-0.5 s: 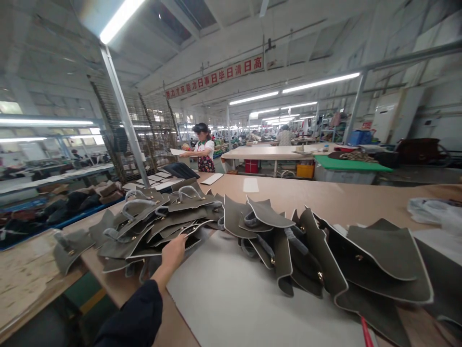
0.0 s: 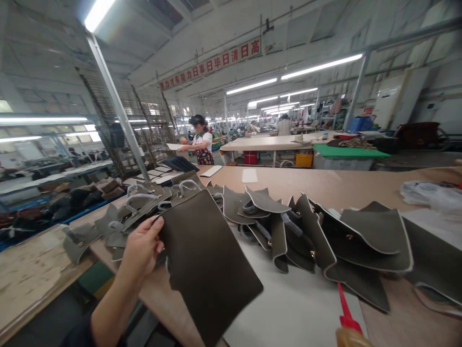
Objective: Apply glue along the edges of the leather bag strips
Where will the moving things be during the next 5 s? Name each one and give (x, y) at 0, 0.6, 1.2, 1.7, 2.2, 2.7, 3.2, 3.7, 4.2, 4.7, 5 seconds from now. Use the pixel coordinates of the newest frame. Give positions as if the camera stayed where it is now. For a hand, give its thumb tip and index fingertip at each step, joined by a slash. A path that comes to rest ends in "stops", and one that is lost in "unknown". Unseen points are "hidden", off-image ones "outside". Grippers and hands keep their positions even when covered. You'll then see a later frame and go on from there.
glue bottle with red nozzle: hidden outside outside (317, 315) (316, 307) (318, 306) (319, 337) outside outside outside outside
olive leather bag panel: (208, 262) (246, 318) (229, 320) (229, 324) (231, 324) (232, 321) (233, 324) (233, 328) (233, 329) (234, 332) (238, 329)
left hand: (168, 222)/(166, 221) (254, 283)/(255, 273) (255, 328)/(260, 333) (256, 315)/(261, 319) (259, 317)/(261, 318) (260, 318)/(262, 317) (261, 318)/(263, 318) (261, 319)/(263, 320) (261, 321)/(263, 326) (265, 322)/(270, 328) (262, 334)/(271, 329)

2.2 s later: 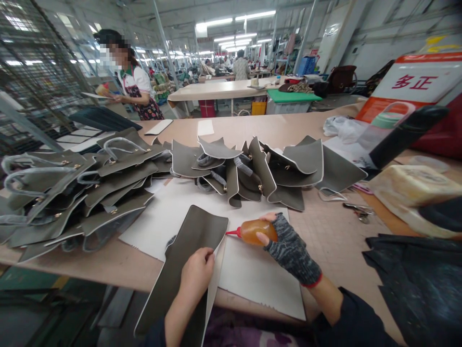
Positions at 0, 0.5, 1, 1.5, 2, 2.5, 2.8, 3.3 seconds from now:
glue bottle with red nozzle: (256, 232) (258, 230) (257, 253) (257, 284) (255, 305) (294, 261) (310, 242) (302, 237)
olive leather bag panel: (185, 273) (185, 270) (185, 273) (186, 275) (186, 276) (187, 279) (189, 277) (193, 278)
left hand: (211, 256)/(214, 254) (212, 256)/(215, 254) (213, 256)/(215, 254) (213, 257)/(216, 255) (213, 258)/(215, 261) (216, 258)/(221, 259) (212, 270)/(221, 261) (179, 271)/(179, 274)
right hand: (262, 234)/(262, 221) (263, 232)/(266, 218) (264, 250)/(266, 236) (265, 276)/(265, 260) (262, 295)/(261, 276) unknown

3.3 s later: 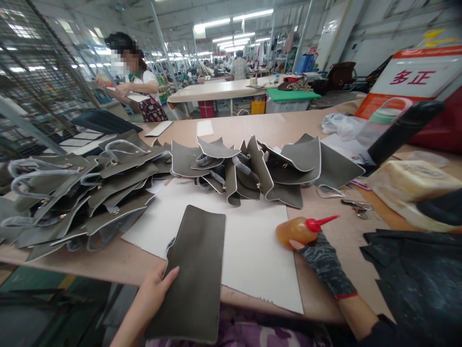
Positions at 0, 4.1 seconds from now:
olive leather bag panel: (192, 273) (237, 133)
left hand: (179, 266)/(179, 269) (209, 255)/(203, 248)

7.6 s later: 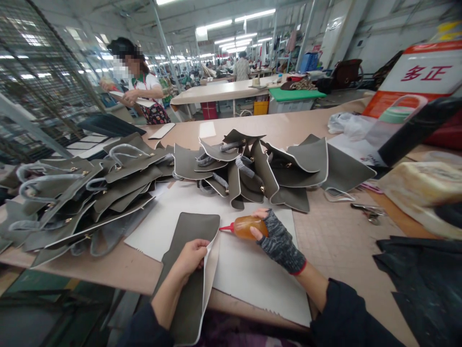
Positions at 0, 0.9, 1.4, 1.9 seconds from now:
glue bottle with red nozzle: (248, 228) (249, 243) (251, 259) (253, 277)
right hand: (254, 228)/(254, 217) (257, 239)/(256, 228) (260, 254)/(259, 243) (263, 269)/(261, 256)

